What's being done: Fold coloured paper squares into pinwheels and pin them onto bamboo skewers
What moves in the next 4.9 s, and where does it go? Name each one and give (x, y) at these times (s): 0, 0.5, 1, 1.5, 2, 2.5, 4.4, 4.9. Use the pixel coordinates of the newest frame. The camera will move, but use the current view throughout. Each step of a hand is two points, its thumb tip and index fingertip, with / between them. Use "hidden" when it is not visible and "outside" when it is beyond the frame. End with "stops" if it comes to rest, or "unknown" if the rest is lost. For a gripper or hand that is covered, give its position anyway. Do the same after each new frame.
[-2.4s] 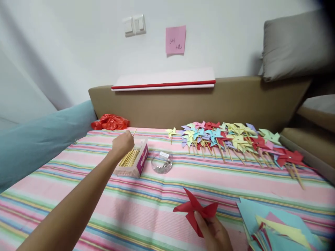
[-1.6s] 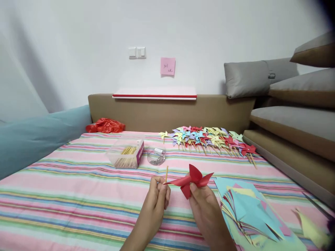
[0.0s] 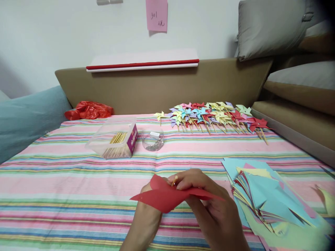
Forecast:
red paper pinwheel: (172, 196) (172, 198) (171, 192) (168, 205) (171, 196) (150, 152) (159, 115) (162, 114)
bamboo skewer: (174, 183) (173, 186) (175, 185) (172, 193) (173, 187) (149, 183) (163, 124) (165, 123)
left hand: (174, 192)/(164, 201) (169, 193)/(165, 194) (168, 188)/(167, 198) (162, 191)/(163, 197) (162, 187)/(165, 193) (152, 173)/(150, 167) unknown
right hand: (184, 192)/(178, 191) (183, 193)/(176, 193) (181, 189)/(179, 182) (178, 200)/(173, 195) (179, 192)/(177, 179) (151, 200)/(153, 212) (163, 128)/(166, 126) (162, 127)/(166, 125)

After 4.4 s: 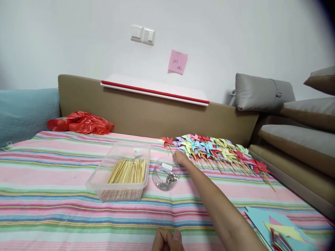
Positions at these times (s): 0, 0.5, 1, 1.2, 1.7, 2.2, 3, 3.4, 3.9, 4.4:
light blue paper square: (298, 244) (298, 244) (298, 244) (298, 244) (298, 244) outside outside (244, 193) (194, 224) (186, 217)
right hand: (173, 158)/(175, 155) (173, 156)/(176, 154) (214, 170)/(217, 170) (293, 223)/(292, 224) outside outside outside (324, 214)/(299, 210) (237, 234)/(225, 205) outside

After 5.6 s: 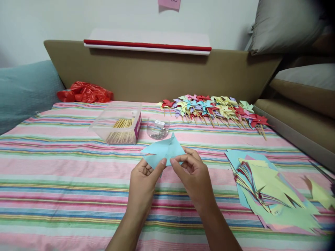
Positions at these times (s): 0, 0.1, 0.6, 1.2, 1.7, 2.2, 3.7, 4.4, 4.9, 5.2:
light blue paper square: (164, 152) (164, 152) (169, 156) (180, 150) (172, 154) (159, 151) (170, 153) (165, 152) (178, 163) (179, 165)
left hand: (166, 159)/(162, 151) (166, 159)/(162, 151) (168, 162)/(164, 157) (172, 164)/(166, 150) (170, 159)/(170, 162) (158, 153)/(158, 158) (172, 159)/(169, 161) (165, 155)/(161, 164) (178, 166)/(168, 176) (178, 169)/(168, 175)
right hand: (172, 160)/(172, 164) (172, 160)/(172, 163) (177, 158)/(180, 150) (181, 154)/(177, 153) (173, 158)/(168, 155) (181, 162)/(184, 159) (173, 159)/(178, 166) (169, 166)/(171, 167) (180, 163)/(175, 166) (179, 166)/(174, 166)

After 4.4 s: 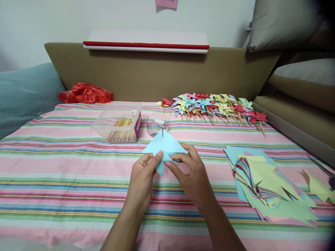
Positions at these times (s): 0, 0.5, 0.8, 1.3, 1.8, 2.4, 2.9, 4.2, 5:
light blue paper square: (164, 149) (176, 158) (178, 161) (177, 159) (175, 153) (170, 153) (159, 152) (168, 152) (166, 153)
left hand: (163, 151)/(160, 160) (176, 162)/(167, 171) (176, 164)/(167, 171) (172, 158)/(170, 157) (172, 155)/(170, 157) (167, 153)/(166, 161) (156, 150)/(157, 156) (169, 155)/(166, 164) (165, 153)/(162, 162)
right hand: (168, 162)/(170, 162) (178, 159)/(174, 162) (177, 161)/(173, 162) (176, 159)/(173, 159) (175, 154)/(172, 151) (175, 155)/(171, 155) (170, 165)/(170, 158) (171, 157)/(173, 162) (170, 163)/(171, 164)

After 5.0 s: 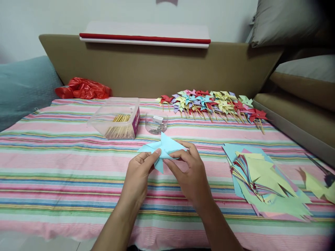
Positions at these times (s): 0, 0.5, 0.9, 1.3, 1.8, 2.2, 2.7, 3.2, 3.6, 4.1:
light blue paper square: (163, 149) (171, 158) (172, 162) (171, 148) (167, 150) (156, 149) (156, 149) (163, 150) (165, 150) (166, 149)
left hand: (162, 149)/(159, 158) (170, 158)/(153, 171) (171, 160)/(160, 170) (172, 157)/(170, 149) (167, 153)/(167, 156) (154, 147)/(155, 151) (159, 149)/(158, 155) (166, 152)/(162, 161) stops
right hand: (167, 159)/(168, 160) (174, 157)/(171, 159) (173, 162)/(169, 160) (174, 151)/(170, 150) (169, 154)/(168, 155) (179, 153)/(183, 140) (171, 156)/(169, 158) (173, 152)/(172, 156) (172, 154)/(173, 158) (171, 155)/(171, 158)

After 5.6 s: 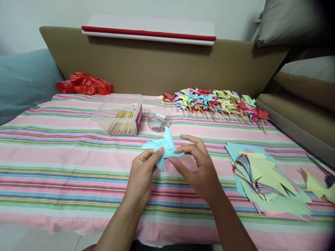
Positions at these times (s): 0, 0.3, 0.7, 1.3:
light blue paper square: (164, 148) (160, 154) (148, 156) (140, 159)
left hand: (164, 147)/(159, 158) (158, 155)/(153, 166) (147, 161)/(142, 172) (137, 164)/(134, 174)
right hand: (174, 158)/(176, 153) (188, 147)/(187, 147) (179, 139)/(178, 142) (151, 126)/(153, 125)

